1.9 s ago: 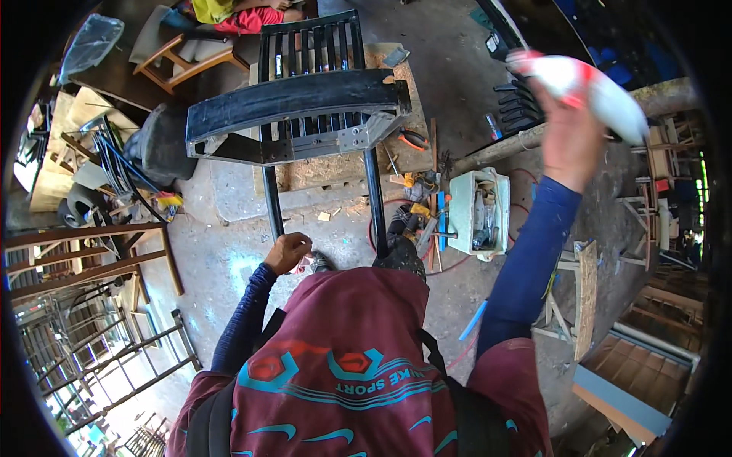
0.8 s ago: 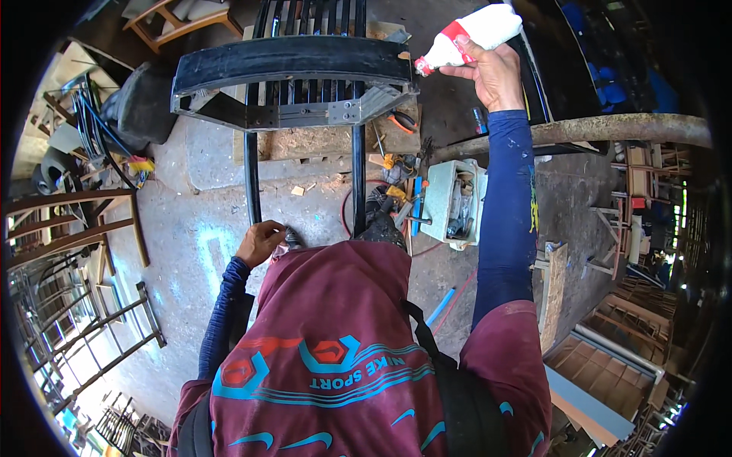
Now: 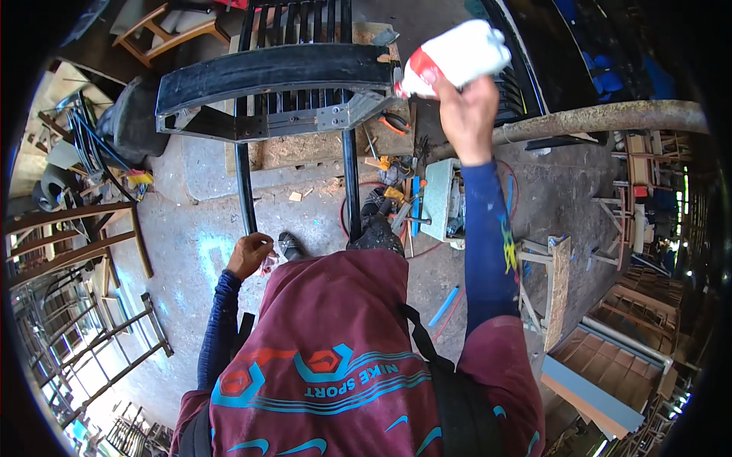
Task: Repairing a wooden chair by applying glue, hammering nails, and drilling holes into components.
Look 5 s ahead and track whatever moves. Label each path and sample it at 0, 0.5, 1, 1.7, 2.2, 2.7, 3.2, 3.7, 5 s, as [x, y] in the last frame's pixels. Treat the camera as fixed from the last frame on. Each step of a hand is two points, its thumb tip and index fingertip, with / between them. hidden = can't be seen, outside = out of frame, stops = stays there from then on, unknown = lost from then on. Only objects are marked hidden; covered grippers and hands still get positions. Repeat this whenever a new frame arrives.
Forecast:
white glue bottle with red label: [454, 59] [438, 33] [445, 42] [458, 70] [452, 42] [422, 52] [434, 51] [456, 111] [455, 53]
red and white rag: [269, 263] [276, 250] [275, 257] [273, 203] [285, 113] [281, 114] [281, 114] [281, 119] [188, 45]
left hand: [271, 245]/[270, 244] [280, 232]/[280, 233] [279, 239]/[280, 238] [272, 178]/[277, 173] [232, 71]/[256, 77] [247, 70]/[260, 77] [245, 74]/[262, 79] [233, 76]/[258, 84] [232, 112]/[240, 46]
right hand: [428, 67]/[442, 56] [415, 43]/[431, 32] [416, 64]/[429, 57] [431, 78]/[444, 66] [433, 46]/[442, 35] [398, 62]/[411, 48] [408, 77]/[418, 64] [468, 110]/[462, 97] [449, 57]/[441, 45]

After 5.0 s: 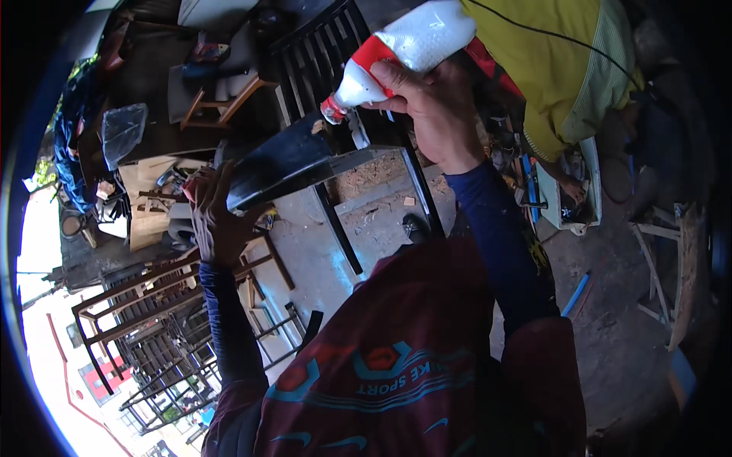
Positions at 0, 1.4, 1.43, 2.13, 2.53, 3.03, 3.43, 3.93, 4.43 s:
white glue bottle with red label: [403, 50] [424, 122] [420, 112] [408, 84] [426, 120] [393, 73] [374, 106] [429, 90] [454, 182]
black wooden slatted chair: [323, 139] [323, 138] [320, 137] [323, 135] [315, 133] [298, 162] [283, 168] [285, 164] [299, 159]
red and white rag: [194, 185] [205, 172] [206, 171] [207, 173] [206, 172] [205, 171] [205, 168] [205, 167] [195, 230]
left hand: [260, 204]/[231, 161] [256, 197]/[240, 159] [256, 198]/[240, 159] [255, 197]/[243, 159] [256, 199]/[240, 160] [258, 195]/[239, 159] [263, 193]/[242, 158] [261, 195]/[240, 157] [169, 259]/[180, 219]
right hand: [386, 71]/[389, 48] [390, 130]/[402, 112] [386, 124]/[398, 108] [382, 91]/[393, 77] [389, 134]/[402, 119] [365, 105]/[375, 81] [358, 128]/[363, 103] [405, 108]/[419, 86] [471, 179]/[456, 168]

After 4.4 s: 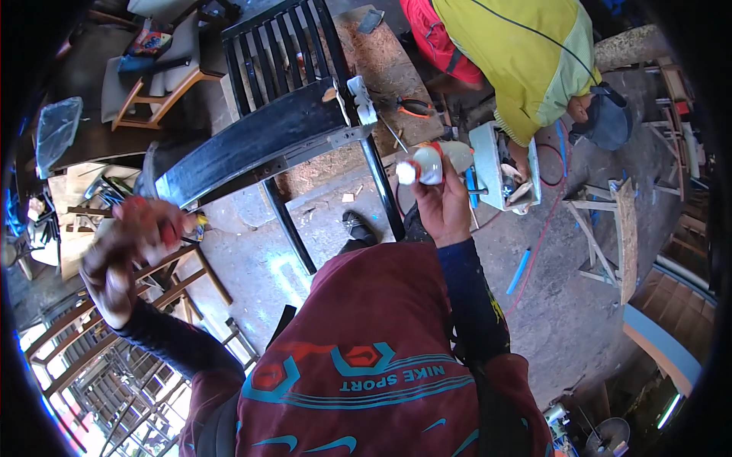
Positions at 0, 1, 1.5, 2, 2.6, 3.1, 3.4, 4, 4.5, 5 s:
white glue bottle with red label: [435, 163] [416, 76] [424, 87] [391, 28] [455, 152] [417, 252] [435, 260] [415, 243] [356, 229] [315, 239]
black wooden slatted chair: [292, 131] [308, 120] [298, 123] [285, 127] [277, 134] [289, 137] [289, 137] [288, 127] [270, 129] [255, 164]
red and white rag: [154, 225] [295, 196] [302, 172] [309, 169] [308, 170] [280, 270] [285, 272] [292, 239] [258, 244] [226, 280]
left hand: [124, 269]/[133, 213] [227, 175]/[260, 171] [233, 155]/[259, 150] [252, 149]/[273, 145] [260, 151]/[280, 151] [292, 245]/[286, 246] [291, 246]/[288, 250] [301, 221]/[302, 226] [252, 236]/[253, 239] [216, 266]/[216, 270]
right hand: [453, 160]/[436, 151] [397, 93]/[397, 80] [402, 101]/[412, 81] [375, 72]/[385, 42] [426, 163]/[434, 139] [433, 249]/[420, 240] [453, 261]/[437, 249] [422, 241]/[415, 235] [361, 226]/[357, 222] [322, 237]/[315, 233]

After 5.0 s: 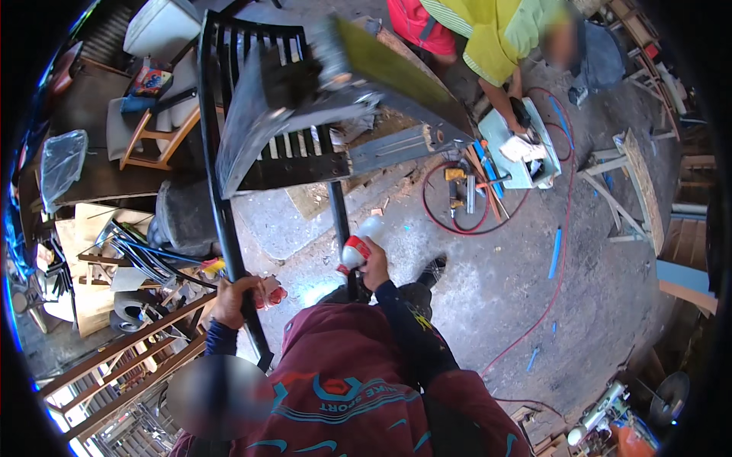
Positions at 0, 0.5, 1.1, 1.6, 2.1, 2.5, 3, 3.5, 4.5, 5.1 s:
white glue bottle with red label: [359, 244] [330, 248] [367, 236] [465, 284] [460, 292] [460, 294] [451, 270] [484, 226] [523, 270] [526, 253]
black wooden slatted chair: [303, 137] [339, 137] [339, 116] [335, 121] [341, 120] [341, 120] [341, 120] [341, 120] [320, 106] [317, 111]
red and white rag: [269, 294] [276, 277] [286, 248] [288, 232] [279, 272] hidden hidden hidden hidden hidden
left hand: [256, 278]/[256, 283] [268, 265]/[263, 266] [276, 230]/[269, 241] [281, 232]/[283, 238] [278, 252]/[284, 262] [305, 312]/[304, 315] [283, 273]/[285, 277] [333, 330]/[327, 335] [409, 152]/[405, 149] [373, 130]/[371, 123]
right hand: [368, 240]/[358, 239] [345, 234]/[334, 233] [384, 225]/[366, 223] [480, 272]/[460, 271] [475, 275]/[453, 281] [475, 276]/[456, 282] [471, 253]/[450, 254] [500, 215]/[483, 216] [539, 267]/[526, 260] [544, 249]/[530, 240]

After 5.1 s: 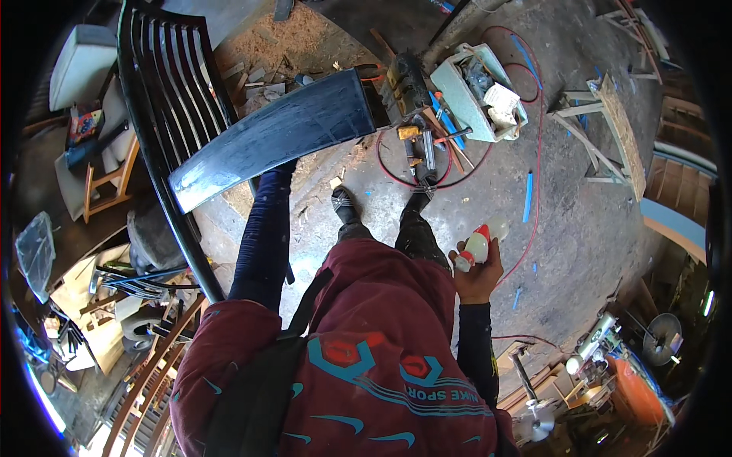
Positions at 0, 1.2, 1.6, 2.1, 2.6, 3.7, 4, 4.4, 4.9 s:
white glue bottle with red label: [477, 246] outside outside outside [474, 15] outside outside outside [460, 41]
black wooden slatted chair: [234, 137] [249, 154] [253, 172] [258, 156] [266, 145] [257, 141] [256, 137] [253, 140] [253, 147]
red and white rag: hidden [363, 155] [354, 155] [339, 132] [349, 125] stops
left hand: [302, 128]/[299, 120] [280, 130]/[310, 124] [295, 120]/[306, 112] [418, 109]/[381, 103] [416, 106]/[396, 112] [411, 107]/[384, 91] [406, 109]/[379, 86] [409, 109]/[378, 86] [409, 118]/[379, 95]
right hand: [497, 241]/[481, 231] [451, 7]/outside [430, 31]/[425, 7] [455, 12]/outside [450, 34]/[446, 1] [411, 19]/outside outside [435, 12]/outside [453, 84]/[452, 54]

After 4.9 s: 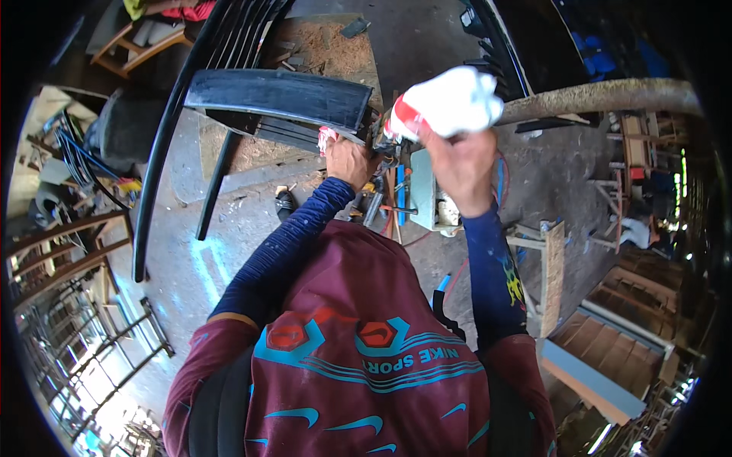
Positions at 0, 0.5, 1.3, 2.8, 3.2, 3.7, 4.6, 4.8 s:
white glue bottle with red label: [444, 105] [452, 158] [474, 133] [368, 211] [363, 218] [430, 195] [428, 203] [428, 205]
black wooden slatted chair: [261, 103] [270, 97] [278, 86] [259, 81] [252, 93] stops
red and white rag: [328, 139] [300, 201] [255, 30] [279, 38] [242, 101] [211, 210] [207, 326] [225, 310]
left hand: [378, 160]/[368, 131] [301, 165]/[302, 162] [287, 122]/[315, 55] [291, 120]/[316, 69] [237, 101]/[250, 81] [225, 223]/[229, 207] [215, 315]/[211, 311] [230, 307]/[227, 301]
right hand: [423, 127]/[434, 111] [465, 161]/[455, 147] [481, 132]/[477, 121] [396, 217]/[388, 206] [375, 215]/[366, 211] [439, 199]/[431, 195] [436, 199]/[431, 202] [434, 205]/[425, 210]

